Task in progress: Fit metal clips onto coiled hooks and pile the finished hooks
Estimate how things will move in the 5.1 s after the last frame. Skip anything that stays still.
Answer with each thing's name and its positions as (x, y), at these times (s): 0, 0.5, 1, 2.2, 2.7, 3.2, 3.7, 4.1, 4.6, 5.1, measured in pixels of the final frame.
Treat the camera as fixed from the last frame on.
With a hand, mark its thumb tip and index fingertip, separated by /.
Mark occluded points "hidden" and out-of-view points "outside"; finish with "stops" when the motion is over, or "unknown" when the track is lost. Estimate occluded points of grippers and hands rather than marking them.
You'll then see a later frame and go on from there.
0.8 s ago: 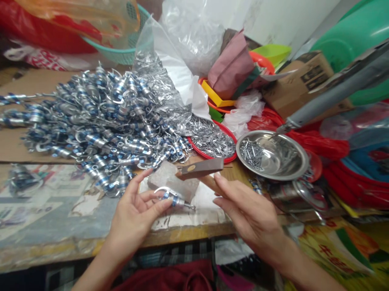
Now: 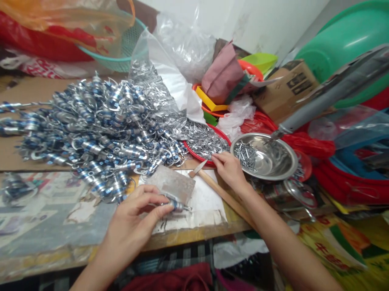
wooden-handled hammer: (226, 197) (226, 197) (226, 197) (226, 197) (226, 197) (226, 197) (226, 197) (223, 200) (214, 191) (223, 197)
silver and blue coiled hook: (174, 205) (173, 199) (168, 193) (172, 204) (171, 204) (169, 203) (165, 200) (171, 203) stops
left hand: (172, 203)/(172, 205) (170, 198)/(172, 195) (169, 195)/(166, 176) (174, 201)/(161, 182) (170, 200)/(155, 180) (170, 201)/(156, 181) (169, 202)/(156, 181) (169, 202)/(156, 181) (171, 201)/(154, 180) (170, 202)/(162, 189)
right hand: (213, 159)/(209, 158) (210, 148)/(208, 149) (174, 191)/(168, 181) (214, 153)/(207, 151) (216, 147)/(212, 148) (167, 185)/(166, 185) (170, 193)/(162, 187) (199, 177)/(197, 169) (214, 204)/(206, 178) (216, 198)/(212, 179)

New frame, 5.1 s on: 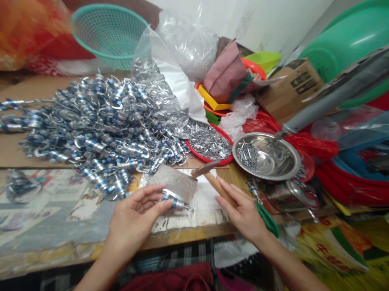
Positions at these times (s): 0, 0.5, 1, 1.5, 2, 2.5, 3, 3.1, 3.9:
silver and blue coiled hook: (174, 202) (176, 195) (174, 194) (171, 193) (172, 196) (168, 198) (173, 201) (172, 200) (169, 199)
left hand: (172, 200)/(164, 188) (173, 196)/(174, 196) (171, 197)/(172, 189) (169, 199)/(173, 187) (168, 195)/(169, 198) (173, 207)/(163, 179) (175, 202)/(159, 177) stops
right hand: (218, 197)/(214, 178) (210, 153)/(206, 149) (211, 147)/(206, 146) (178, 193)/(166, 183) (188, 208)/(173, 204) (181, 204)/(175, 201) (212, 151)/(205, 146) (213, 148)/(207, 144) (167, 193)/(159, 193)

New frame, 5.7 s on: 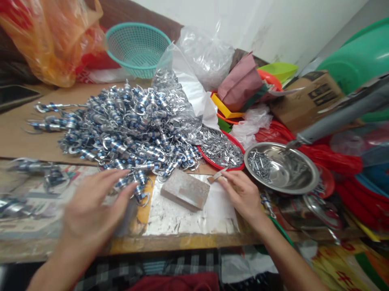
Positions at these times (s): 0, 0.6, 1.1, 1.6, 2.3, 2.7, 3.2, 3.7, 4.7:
wooden-handled hammer: (243, 205) (252, 214) stops
silver and blue coiled hook: hidden hidden (172, 158) (181, 171) (178, 190) (177, 189) (186, 191) (189, 188) (188, 186)
right hand: (222, 183)/(218, 174) (182, 202)/(180, 185) (183, 201)/(185, 177) (224, 154)/(221, 152) (193, 170)/(195, 166) (198, 175)/(200, 171) (195, 181)/(195, 178) (193, 180)/(191, 179) (194, 181)/(187, 168)

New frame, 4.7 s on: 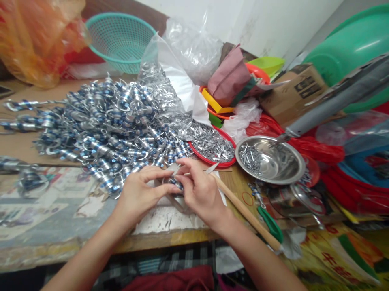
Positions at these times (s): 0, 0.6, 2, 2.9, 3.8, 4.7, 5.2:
wooden-handled hammer: (241, 209) (241, 209) (241, 209) (241, 209) (241, 209) (225, 195) (217, 208)
silver and blue coiled hook: (176, 183) (182, 186) (175, 205) stops
left hand: (178, 185)/(175, 174) (174, 182)/(175, 182) (175, 192)/(176, 196) (178, 203)/(163, 175) (176, 205)/(163, 174) (177, 204)/(162, 174) (178, 202)/(165, 177)
right hand: (181, 177)/(174, 164) (178, 190)/(181, 172) (189, 209)/(177, 207) (217, 155)/(211, 152) (173, 198)/(169, 200) (224, 207)/(218, 182) (219, 212)/(209, 191)

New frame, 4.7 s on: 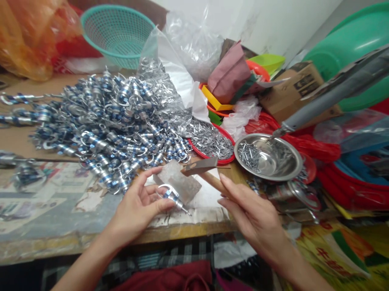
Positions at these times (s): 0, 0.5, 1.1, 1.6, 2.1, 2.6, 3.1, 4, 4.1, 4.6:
wooden-handled hammer: (225, 189) (217, 203) (230, 197) stops
left hand: (177, 198)/(162, 170) (178, 196)/(165, 172) (171, 191)/(174, 195) (170, 194)/(172, 188) (172, 193)/(179, 190) (174, 193)/(173, 176) (169, 187)/(171, 186) (177, 196)/(163, 173) (179, 196)/(165, 172) (174, 197)/(164, 171)
right hand: (224, 201)/(218, 176) (218, 206)/(208, 186) (219, 154)/(215, 151) (213, 151)/(207, 147) (175, 187)/(176, 183) (180, 187)/(189, 174) (182, 205)/(175, 197) (217, 156)/(210, 153) (224, 155)/(218, 152) (206, 157)/(203, 157)

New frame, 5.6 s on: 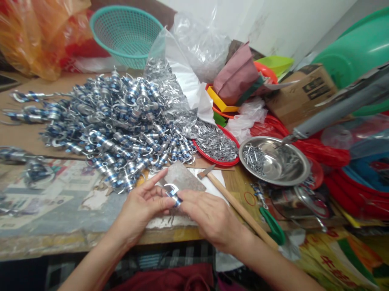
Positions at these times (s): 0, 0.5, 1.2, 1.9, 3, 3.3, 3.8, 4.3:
wooden-handled hammer: (235, 202) (235, 196) (228, 189) (244, 211) stops
silver and blue coiled hook: (175, 197) (179, 199) (178, 197) (182, 197) (181, 196) (187, 200) (180, 197) (179, 201)
left hand: (177, 197)/(167, 171) (178, 197)/(166, 170) (179, 197)/(174, 180) (175, 195)/(178, 195) (184, 199)/(189, 190) (178, 194)/(180, 196) (181, 196)/(177, 186) (181, 197)/(171, 174)
right hand: (196, 207)/(183, 203) (226, 196)/(223, 182) (216, 190)/(209, 173) (220, 152)/(214, 149) (186, 194)/(196, 178) (186, 212)/(189, 194) (192, 205)/(180, 202) (225, 156)/(220, 154)

